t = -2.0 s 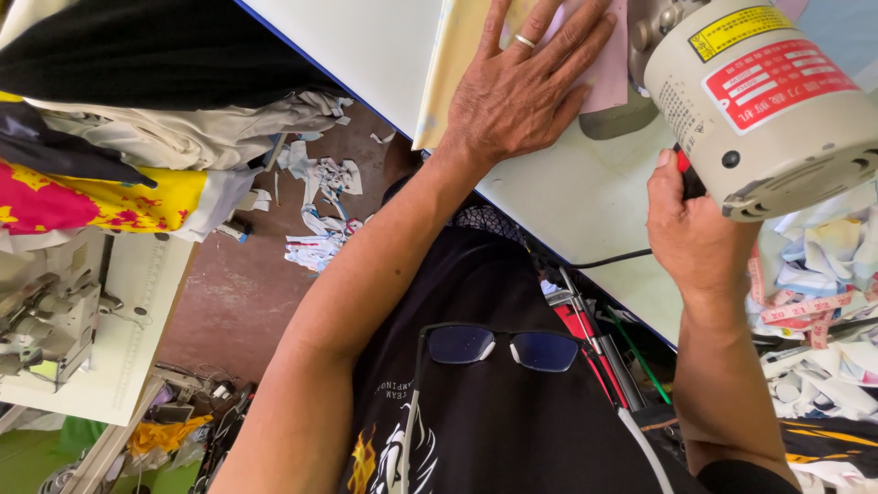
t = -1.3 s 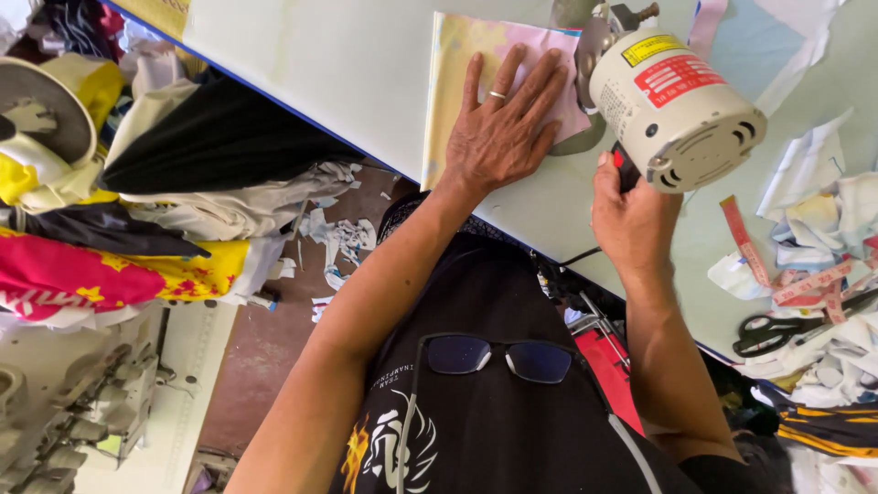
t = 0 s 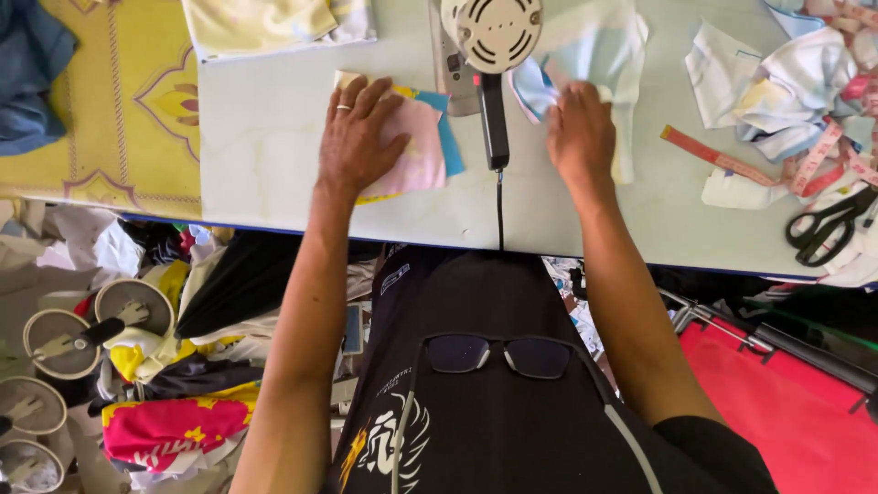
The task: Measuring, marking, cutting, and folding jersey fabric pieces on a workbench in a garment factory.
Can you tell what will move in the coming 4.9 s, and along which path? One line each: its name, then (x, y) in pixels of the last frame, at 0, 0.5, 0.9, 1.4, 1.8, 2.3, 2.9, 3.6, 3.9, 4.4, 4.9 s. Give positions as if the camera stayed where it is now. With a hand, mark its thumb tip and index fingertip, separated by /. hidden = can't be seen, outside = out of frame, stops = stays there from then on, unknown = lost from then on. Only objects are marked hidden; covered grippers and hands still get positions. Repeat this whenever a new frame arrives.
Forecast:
electric rotary fabric cutter: (487, 48) (502, 24) (253, 97) (99, 133) (117, 139) (146, 149) (200, 167) stops
small pink and yellow fabric stack: (398, 140) (383, 137) (383, 137) (383, 137) (383, 137) (440, 94) (461, 95) stops
black tailor's scissors: (837, 222) (837, 222) (837, 222) (837, 222) (837, 222) (876, 181) (726, 212) (560, 185) (556, 184) (553, 179) (547, 172)
white and pale blue fabric offcut: (593, 69) (606, 87) (609, 83) (597, 81) (601, 208) hidden hidden hidden hidden hidden hidden
left hand: (404, 133)/(397, 92) (516, 50)/outside (265, 99)/(170, 55) (51, 157)/(49, 150) unknown
right hand: (556, 104)/(560, 95) (584, 134)/(593, 113) (591, 135)/(596, 114) (592, 136)/(592, 105) (631, 247)/(618, 239) (804, 218)/(805, 211) (734, 249)/(712, 260) (559, 251)/(588, 241) (555, 246)/(585, 235) (551, 238)/(592, 236) (540, 227)/(584, 221)

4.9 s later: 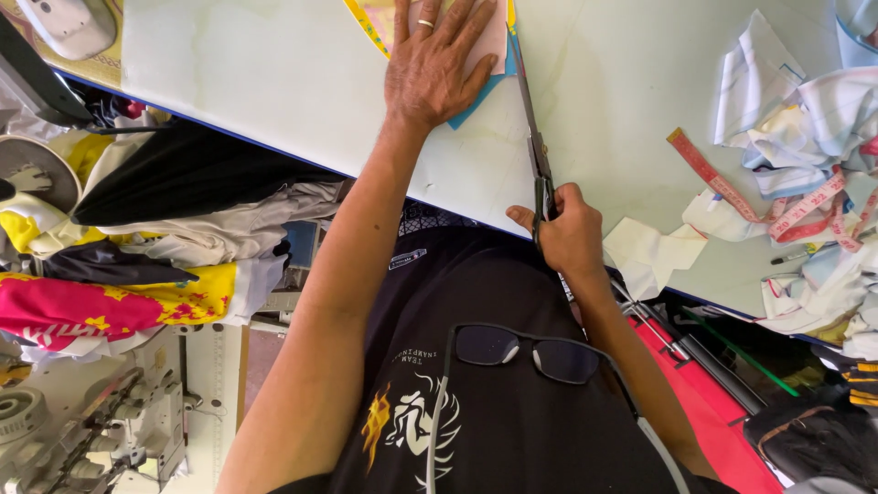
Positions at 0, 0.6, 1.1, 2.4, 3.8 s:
small pink and yellow fabric stack: (450, 38) (450, 38) (450, 38) (450, 38) (476, 23)
black tailor's scissors: (536, 154) (537, 150) (536, 151) (564, 145) (712, 105)
left hand: (495, 53)/outside (497, 53)/outside (498, 55)/outside (498, 55)/outside (456, 67)/(449, 28)
right hand: (511, 210)/(558, 216) (513, 212)/(562, 222) (512, 211)/(561, 223) (538, 202)/(581, 212) (529, 64)/(543, 57)

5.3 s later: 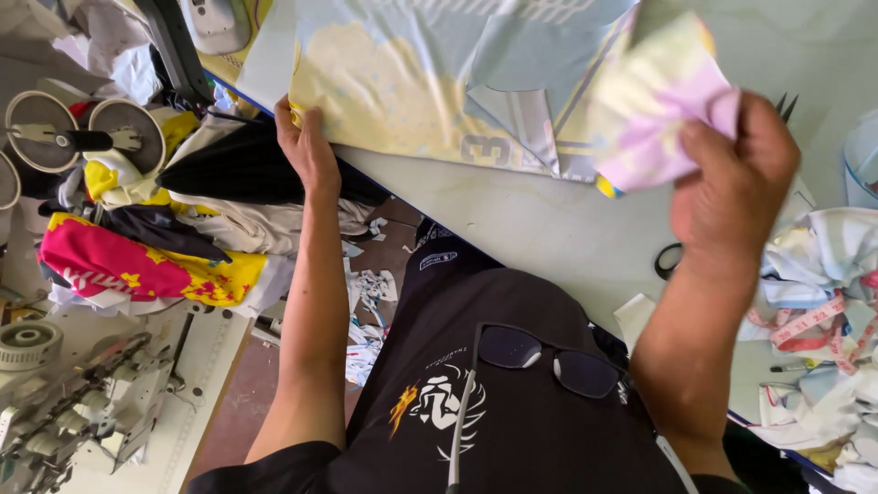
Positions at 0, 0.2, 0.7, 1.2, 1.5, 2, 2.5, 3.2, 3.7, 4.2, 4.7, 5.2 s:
small pink and yellow fabric stack: (661, 110) (534, 72) (494, 103) hidden hidden hidden hidden hidden hidden hidden hidden hidden
large pastel printed jersey panel: (446, 82) (403, 77) (522, 72) (484, 51) (493, 61) (522, 40) outside hidden hidden hidden hidden hidden
bunch of white and light blue scraps: (816, 261) (816, 261) (816, 261) (816, 261) (816, 261) (816, 261) (816, 261) (816, 261) (814, 257) outside (835, 230) (791, 481)
left hand: (314, 113)/(308, 101) (310, 115)/(307, 102) (445, 108)/(467, 70) (426, 79)/(413, 53) (479, 103)/(449, 51) (510, 71)/(492, 48) outside (462, 22)/outside (462, 23)/outside (458, 27)/outside (456, 28)/outside (455, 31)/outside
right hand: (686, 135)/(699, 120) (589, 95)/(604, 80) (586, 138)/(606, 131) (472, 147)/(473, 118) (576, 150)/(598, 126) (579, 145)/(599, 122) (587, 143)/(603, 122) (675, 294)/(709, 289) (763, 288)/(790, 257) outside (866, 262)/outside outside

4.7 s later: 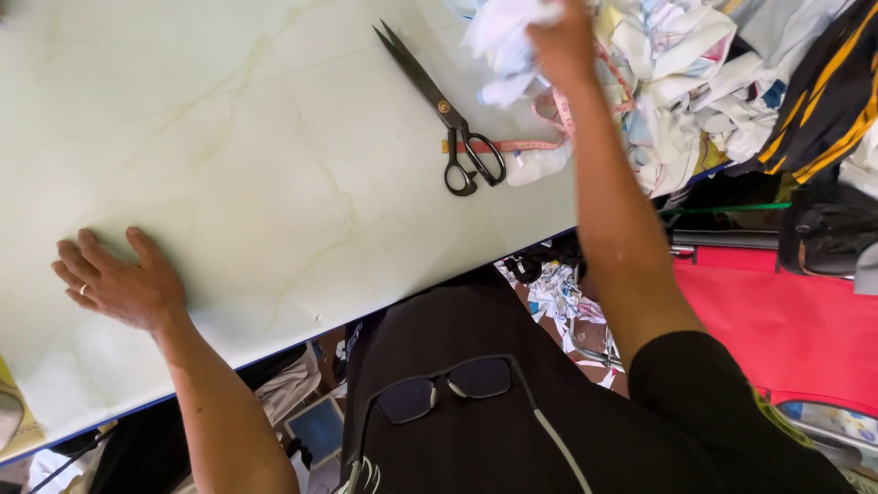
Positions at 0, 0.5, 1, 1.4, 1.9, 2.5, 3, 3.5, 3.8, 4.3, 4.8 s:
pink measuring tape: (560, 117) (560, 117) (560, 117) (567, 94) outside outside stops
bunch of white and light blue scraps: (510, 41) (685, 209) (601, 283) hidden hidden hidden hidden hidden hidden hidden hidden
bunch of white and turquoise fabric strips: hidden hidden hidden (539, 45) (539, 45) (503, 72) (498, 117) (484, 90) (534, 124) (518, 83) (536, 91)
right hand: (536, 43)/(530, 9) (720, 221)/(734, 184) (626, 273)/(641, 246) (564, 110)/(583, 77) outside (532, 124)/(518, 117) (535, 136)/(525, 116) (511, 91)/(513, 72) (553, 127)/(549, 105) (518, 120)/(520, 92) (521, 137)/(535, 91)

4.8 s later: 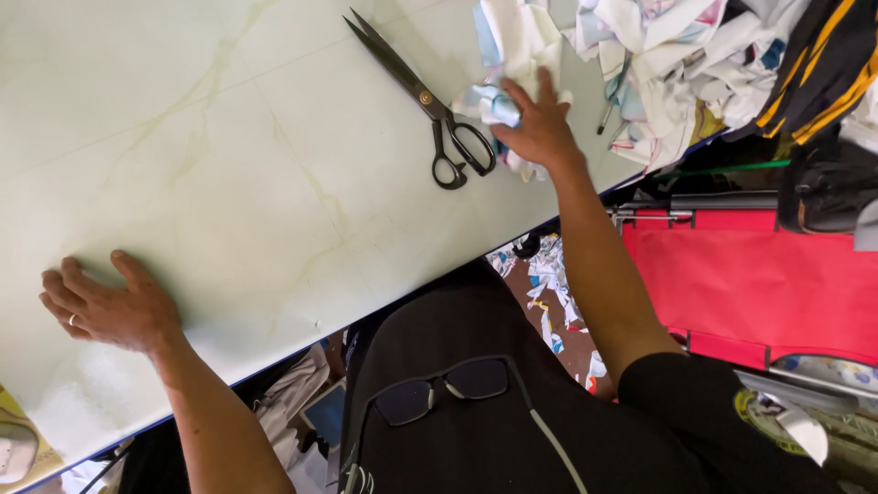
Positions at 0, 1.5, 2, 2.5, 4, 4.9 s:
bunch of white and pink fabric scraps: (658, 62) (658, 62) (649, 6) (675, 70) (531, 125) (636, 2)
marking pen: (610, 104) (575, 83) (439, 50) stops
left hand: (111, 259)/(69, 262) (118, 264)/(75, 267) (119, 262)/(73, 265) (118, 254)/(75, 263) (476, 156)/(506, 109) (548, 1)/outside
right hand: (501, 128)/(512, 78) (564, 107)/(570, 99) (662, 2)/outside outside (494, 184)/(540, 135) (638, 43)/(655, 7)

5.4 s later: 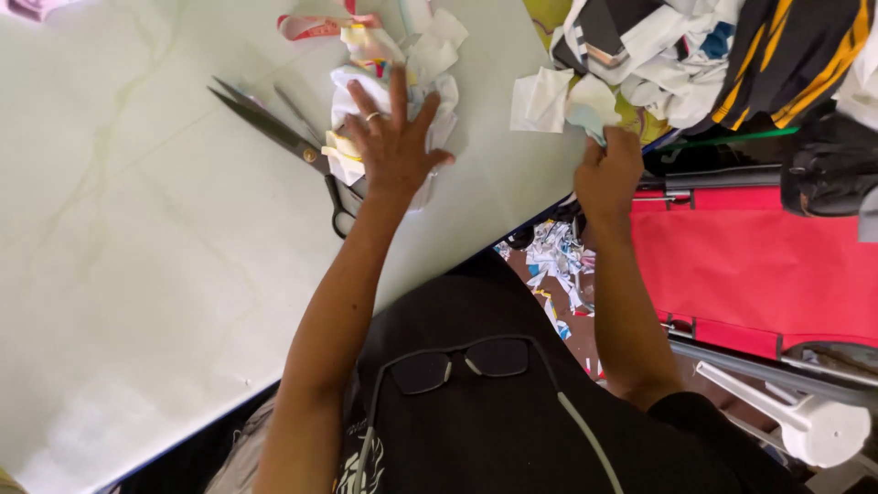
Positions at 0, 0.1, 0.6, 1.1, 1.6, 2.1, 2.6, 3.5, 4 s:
bunch of white and pink fabric scraps: (391, 117) (383, 118) (437, 116) (592, 236) (554, 271) hidden hidden hidden hidden
long white scraps with pink and blue trim: outside outside outside outside outside outside (487, 72) (480, 96) (493, 138)
left hand: (447, 155)/(431, 103) (426, 133)/(419, 111) (425, 106)/(413, 93) (413, 141)/(421, 104) (536, 253)/(550, 226) (348, 65)/(348, 43) (346, 18)/outside (459, 153)/(462, 149) (400, 199)/(396, 194)
right hand: (591, 142)/(600, 135) (569, 131)/(582, 127) (485, 144)/(487, 107) (602, 261)/(595, 215) (560, 283)/(573, 261) (425, 18)/outside (510, 108)/(519, 102) (515, 92)/(534, 59) (607, 158)/(618, 144)

